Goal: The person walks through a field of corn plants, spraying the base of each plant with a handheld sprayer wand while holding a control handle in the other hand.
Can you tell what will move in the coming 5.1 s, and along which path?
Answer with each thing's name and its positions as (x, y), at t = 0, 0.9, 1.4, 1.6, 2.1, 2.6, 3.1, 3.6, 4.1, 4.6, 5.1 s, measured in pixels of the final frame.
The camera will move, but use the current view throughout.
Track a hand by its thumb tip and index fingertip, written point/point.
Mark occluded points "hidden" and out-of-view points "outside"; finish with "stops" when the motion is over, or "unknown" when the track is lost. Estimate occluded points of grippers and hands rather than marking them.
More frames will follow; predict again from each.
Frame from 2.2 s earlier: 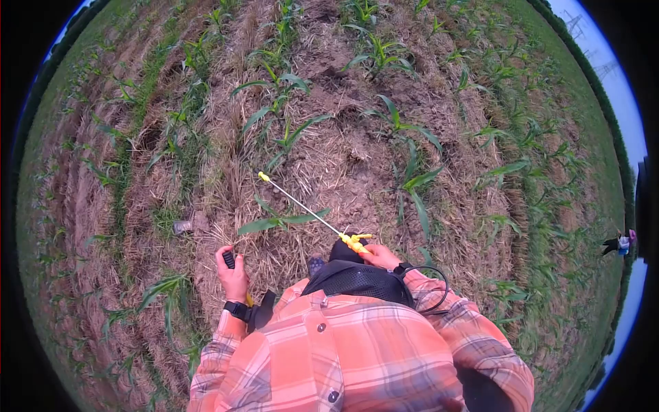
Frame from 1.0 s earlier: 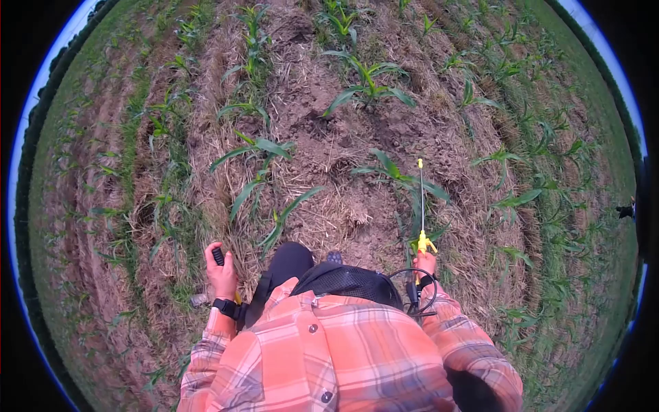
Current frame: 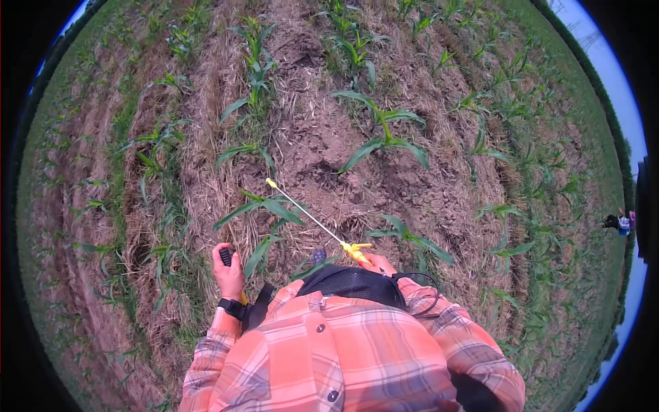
yellow and metal sprayer wand: (320, 225) (392, 156) (358, 119) (333, 105) (322, 77) (365, 69) (305, 41) (330, 28) (349, 21) (290, 8) (320, 4)
black-grip yellow pump handle: (227, 259) (219, 165) (217, 106) (217, 92) (220, 52) (216, 36) (221, 22) outside outside outside outside
left hand: (236, 254)/(229, 247) (228, 161)/(221, 156) (226, 104)/(220, 99) (226, 90)/(221, 85) (227, 50)/(224, 46) (224, 34)/(220, 32) (228, 21)/(225, 19) outside outside outside outside
right hand: (361, 263)/(361, 261) (398, 187)/(399, 193) (369, 144)/(372, 148) (351, 129)/(356, 134) (339, 95)/(344, 100) (365, 83)/(370, 90) (321, 51)/(323, 56) (340, 38)/(342, 42) (352, 29)/(355, 34) (308, 10)/(310, 14) (328, 10)/(331, 13)

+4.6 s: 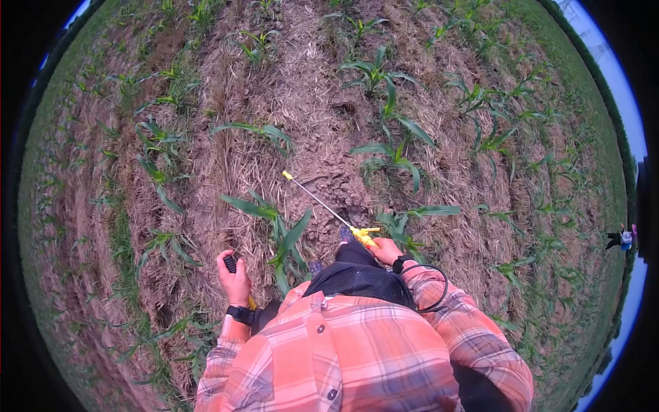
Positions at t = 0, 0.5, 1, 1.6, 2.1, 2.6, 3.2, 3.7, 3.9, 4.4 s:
yellow and metal sprayer wand: (334, 213) (380, 168) (392, 136) (295, 76) (329, 64) (383, 50) (319, 27) (333, 19) (350, 22) (323, 9)
black-grip yellow pump handle: (231, 266) (245, 187) (247, 114) (217, 67) (219, 52) (247, 16) outside outside outside outside
left hand: (240, 259)/(232, 252) (254, 181)/(247, 173) (257, 112)/(251, 106) (225, 65)/(221, 61) (226, 50)/(222, 47) (253, 16)/(250, 13) outside outside outside outside
right hand: (368, 246)/(370, 247) (394, 198)/(397, 202) (400, 167)/(402, 172) (323, 93)/(326, 97) (343, 80)/(345, 85) (382, 65)/(384, 70) (337, 37)/(340, 42) (340, 28)/(342, 31) (352, 30)/(354, 34) (329, 14)/(332, 19)

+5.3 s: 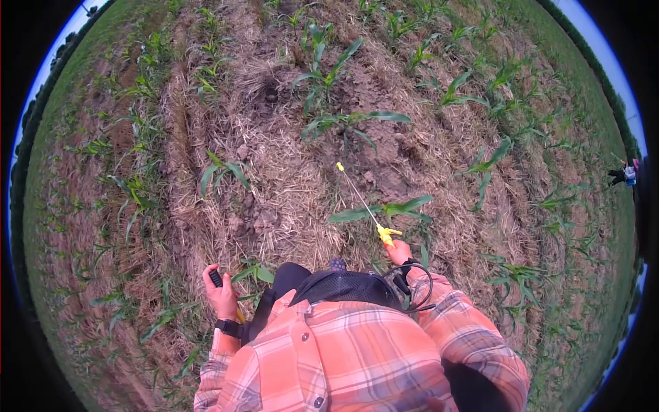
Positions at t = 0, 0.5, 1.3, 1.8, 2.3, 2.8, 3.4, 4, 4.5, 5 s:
yellow and metal sprayer wand: (369, 210) (377, 179) (260, 146) (358, 99) (356, 67) (257, 62) (255, 43) (311, 12) (239, 20) (202, 22)
black-grip yellow pump handle: (216, 280) (188, 232) (160, 198) (173, 130) (173, 107) (160, 98) (165, 67) (173, 41) (162, 39) (155, 37)
left hand: (225, 274)/(216, 268) (197, 227)/(190, 221) (166, 191)/(161, 187) (180, 126)/(176, 122) (181, 105)/(176, 102) (167, 94)/(163, 92) (171, 64)/(168, 63) (178, 39)/(175, 38) (167, 37)/(164, 37) (160, 35)/(157, 35)
right hand: (386, 245)/(387, 249) (382, 212)/(383, 218) (291, 166)/(296, 169) (370, 123)/(376, 127) (365, 88)/(372, 92) (276, 68)/(281, 69) (270, 47)/(274, 49) (315, 22)/(318, 25) (248, 21)/(252, 23) (217, 17)/(221, 19)

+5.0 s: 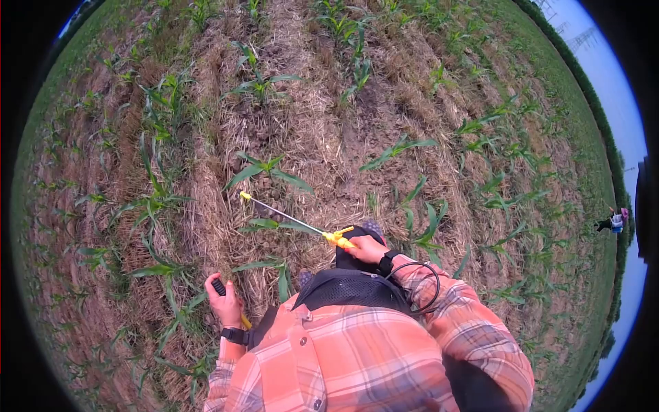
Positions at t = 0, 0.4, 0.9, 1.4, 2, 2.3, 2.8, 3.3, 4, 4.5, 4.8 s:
yellow and metal sprayer wand: (305, 225) (355, 172) (424, 127) (366, 109) (296, 78) (336, 74) (383, 60) (333, 42) (319, 25) (351, 17) (333, 20)
black-grip yellow pump handle: (219, 288) (231, 221) (271, 123) (252, 90) (229, 70) (244, 45) (263, 23) (254, 13) outside outside outside
left hand: (229, 282)/(219, 276) (238, 215)/(229, 209) (279, 122)/(272, 115) (261, 89)/(254, 84) (237, 68)/(232, 65) (251, 45)/(246, 42) (269, 24)/(265, 21) (259, 13)/(256, 11) outside outside outside
right hand: (347, 250)/(350, 248) (381, 200)/(384, 203) (430, 153)/(430, 157) (385, 131)/(388, 135) (332, 90)/(333, 94) (356, 89)/(359, 94) (385, 74)/(388, 78) (346, 50)/(350, 55) (340, 30)/(341, 34) (358, 25)/(360, 28) (346, 27)/(348, 29)

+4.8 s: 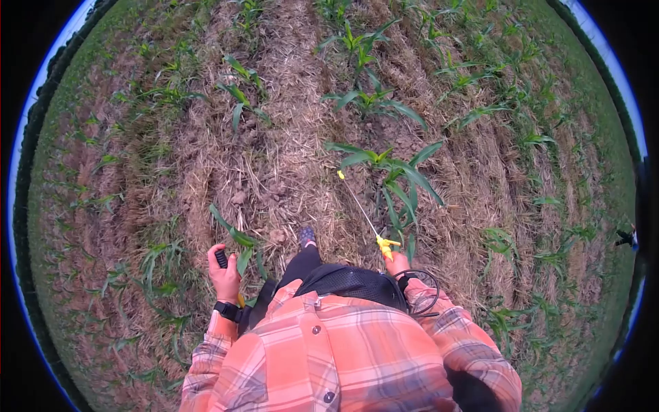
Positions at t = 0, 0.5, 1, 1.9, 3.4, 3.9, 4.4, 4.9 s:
yellow and metal sprayer wand: (368, 218) (277, 206) (346, 164) (289, 120) (293, 55) (317, 40) (335, 30) (287, 26)
black-grip yellow pump handle: (221, 260) (197, 214) (193, 185) (176, 118) (194, 39) (218, 52) (182, 26) (230, 25)
left hand: (232, 256)/(224, 248) (207, 210)/(200, 203) (203, 181)/(196, 174) (186, 112)/(179, 108) (201, 37)/(197, 34) (222, 51)/(220, 48) (189, 25)/(184, 23) (234, 25)/(230, 23)
right hand: (385, 258)/(389, 257) (329, 231)/(330, 227) (367, 202)/(371, 202) (333, 138)/(335, 139) (318, 67)/(320, 70) (327, 56)/(332, 59) (337, 44)/(341, 48) (310, 30)/(313, 34)

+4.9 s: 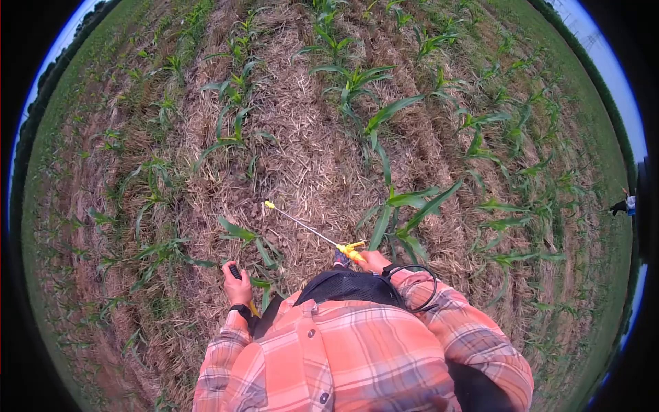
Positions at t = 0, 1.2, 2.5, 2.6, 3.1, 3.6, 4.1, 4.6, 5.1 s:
yellow and metal sprayer wand: (317, 234) (382, 167) (286, 113) (295, 111) (352, 78) (339, 69) (271, 59) (300, 40) (346, 34)
black-grip yellow pump handle: (236, 273) (185, 158) (182, 86) (197, 89) (236, 77) (226, 67) (208, 53) (226, 39) (223, 4)
left hand: (242, 270)/(233, 264) (196, 156)/(189, 147) (191, 85)/(183, 78) (206, 89)/(199, 83) (242, 77)/(236, 71) (231, 66)/(226, 62) (215, 53)/(210, 50) (230, 39)/(226, 36) (228, 5)/(224, 2)
right hand: (357, 261)/(359, 259) (387, 194)/(390, 199) (323, 124)/(325, 128) (328, 124)/(331, 126) (362, 98)/(364, 102) (348, 85)/(351, 89) (299, 61)/(302, 65) (315, 48)/(318, 52) (348, 47)/(351, 50)

